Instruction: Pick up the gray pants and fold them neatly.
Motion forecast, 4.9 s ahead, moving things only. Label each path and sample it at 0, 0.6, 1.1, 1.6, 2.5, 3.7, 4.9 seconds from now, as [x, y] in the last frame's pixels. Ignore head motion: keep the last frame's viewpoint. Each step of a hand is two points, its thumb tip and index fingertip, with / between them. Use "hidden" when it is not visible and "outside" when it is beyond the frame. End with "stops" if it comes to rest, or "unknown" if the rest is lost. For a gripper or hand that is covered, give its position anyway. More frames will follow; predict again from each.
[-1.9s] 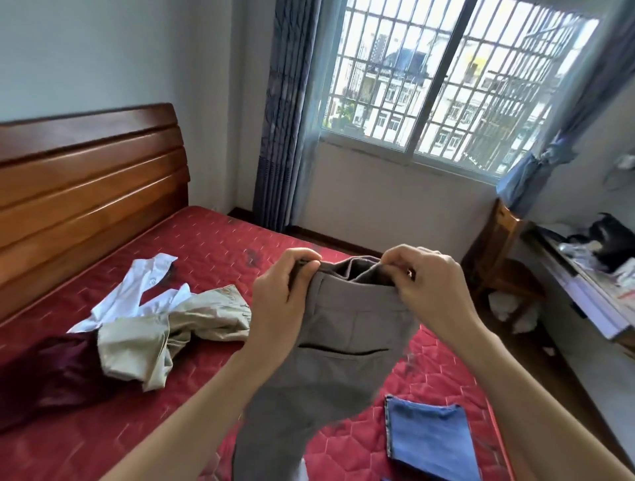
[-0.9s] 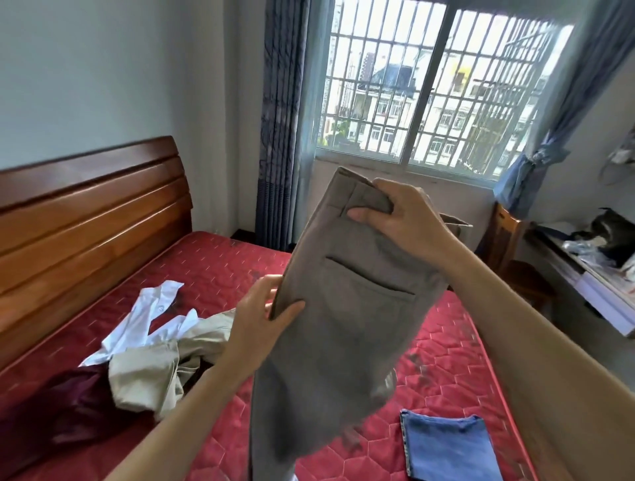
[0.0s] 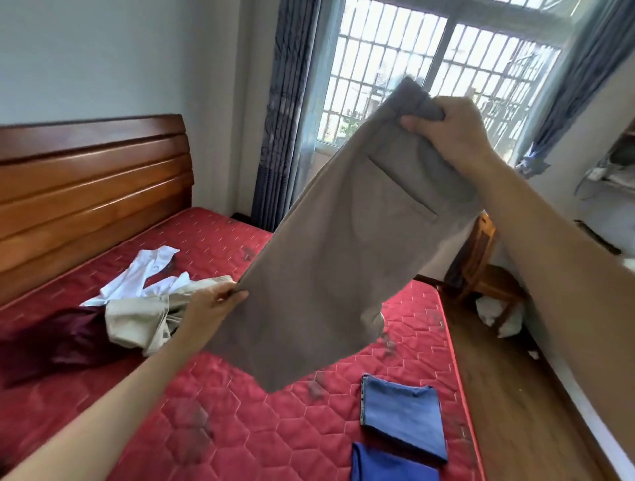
gray pants: [332, 258] [278, 415] [265, 405] [257, 362] [267, 378] stops
left hand: [245, 296]/[245, 296] [230, 418]/[232, 418] [225, 405]/[227, 409] [235, 340]/[231, 334] [266, 344]/[261, 338] [268, 341]/[265, 328] [270, 357]/[270, 345]
right hand: [401, 118]/[422, 131] [325, 312]/[334, 316] [304, 329]/[312, 334] [300, 279]/[310, 279] [265, 332]/[263, 324] [288, 341]/[289, 332] [315, 359]/[312, 352]

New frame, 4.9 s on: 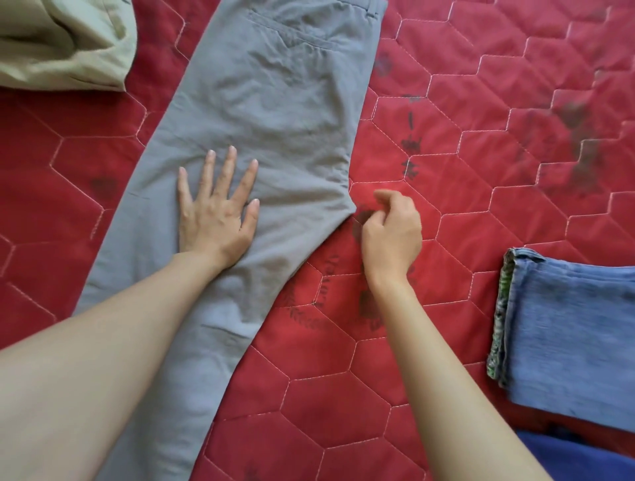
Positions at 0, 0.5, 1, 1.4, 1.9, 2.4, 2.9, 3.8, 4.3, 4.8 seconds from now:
gray pants: [253, 243] [253, 243] [253, 243] [253, 243] [207, 295] [210, 285] [219, 280] [246, 270] stops
left hand: [253, 201]/[249, 163] [252, 201]/[250, 164] [140, 334]/[132, 288] [114, 385]/[93, 344] [14, 472]/outside outside outside outside/[71, 447] [39, 474]/[64, 414] [96, 392]/[109, 342]
right hand: [385, 215]/[378, 191] [327, 208]/[347, 174] [167, 304]/[172, 264] [253, 375]/[273, 334] outside outside outside outside/[87, 465] outside/[160, 451] [176, 411]/[210, 375]

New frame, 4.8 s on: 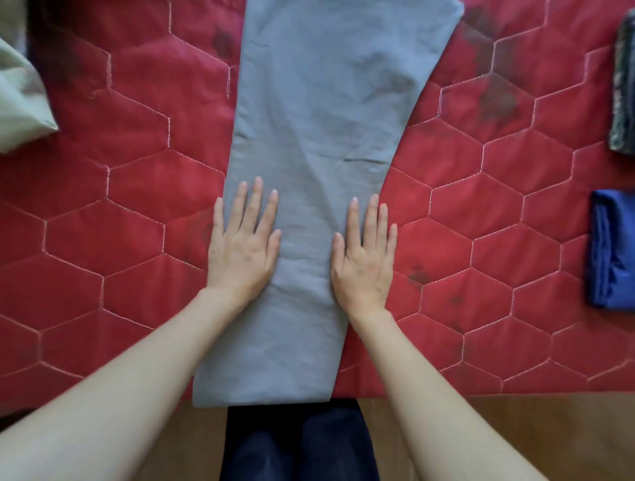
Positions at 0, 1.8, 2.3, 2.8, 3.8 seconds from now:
gray pants: [313, 164] [313, 164] [313, 164] [312, 182] [316, 179]
left hand: [275, 231]/[268, 194] [200, 386]/[224, 355] unknown
right hand: [341, 235]/[359, 204] [336, 381]/[323, 352] unknown

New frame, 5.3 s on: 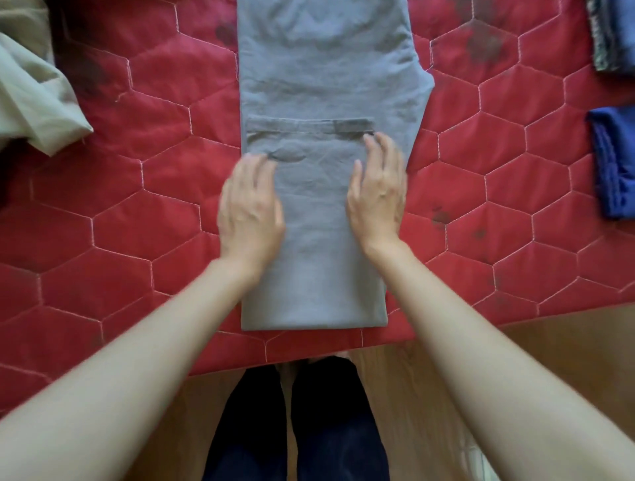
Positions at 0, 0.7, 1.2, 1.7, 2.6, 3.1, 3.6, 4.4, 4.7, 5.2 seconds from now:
gray pants: [317, 159] [317, 159] [325, 149] [329, 136] [328, 98] [323, 100] [321, 100] [312, 51] stops
left hand: [267, 198]/[268, 163] [276, 327]/[274, 288] [254, 311]/[263, 297] [205, 387]/[207, 375] outside outside [294, 61]/[288, 26] [296, 87]/[286, 49] [284, 20]/outside [285, 19]/outside
right hand: [363, 163]/[371, 137] [352, 327]/[368, 286] [383, 304]/[380, 299] [487, 381]/[489, 363] outside outside outside [355, 43]/[374, 7] [365, 28]/outside outside

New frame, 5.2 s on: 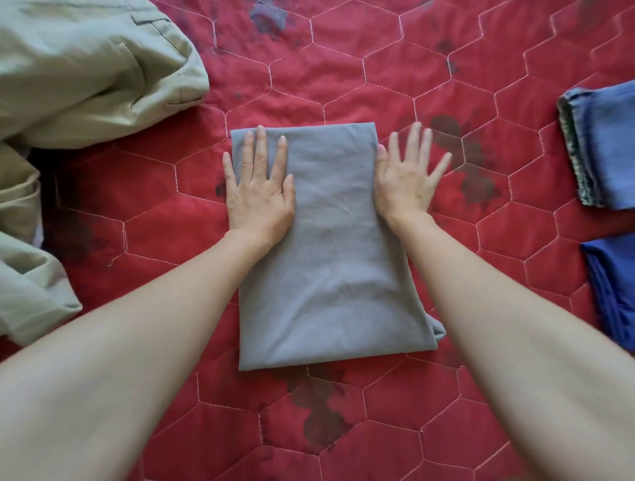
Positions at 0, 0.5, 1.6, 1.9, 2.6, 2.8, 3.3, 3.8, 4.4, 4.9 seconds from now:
gray pants: [322, 248] [322, 248] [324, 249] [314, 285] [322, 336] stops
left hand: [286, 175]/[275, 135] [287, 311]/[279, 271] [316, 163]/[329, 127] [262, 227]/[250, 185] [282, 389]/[278, 347] [265, 400]/[263, 357] [303, 300]/[307, 264] [225, 357]/[198, 318] [229, 354]/[214, 312] [238, 352]/[206, 311]
right hand: [384, 151]/[399, 128] [350, 274]/[357, 242] [373, 311]/[382, 280] [381, 317]/[396, 283] [324, 374]/[323, 337] [414, 377]/[418, 340] [337, 290]/[336, 256] [342, 340]/[352, 303] [414, 319]/[433, 288] [408, 327]/[429, 292]

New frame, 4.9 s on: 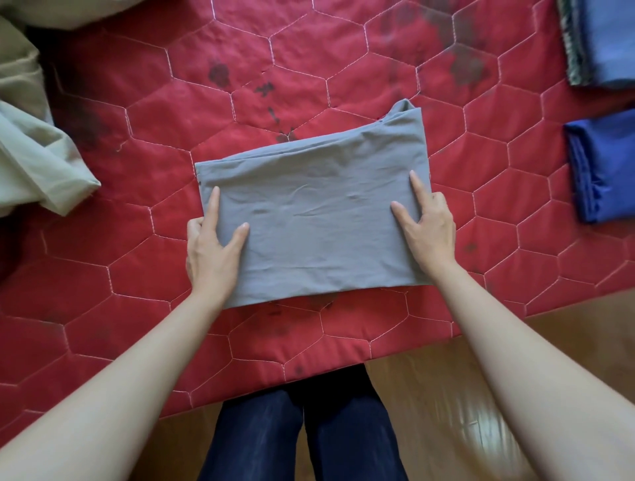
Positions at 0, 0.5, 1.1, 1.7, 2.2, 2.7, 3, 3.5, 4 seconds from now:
gray pants: [319, 213] [367, 194] outside outside outside outside outside outside outside
left hand: [244, 222]/[211, 186] [284, 193]/[253, 146] [588, 156]/[579, 103] outside outside outside outside outside outside/[620, 12]
right hand: [395, 202]/[415, 170] [442, 189]/[466, 155] outside outside outside outside outside outside outside

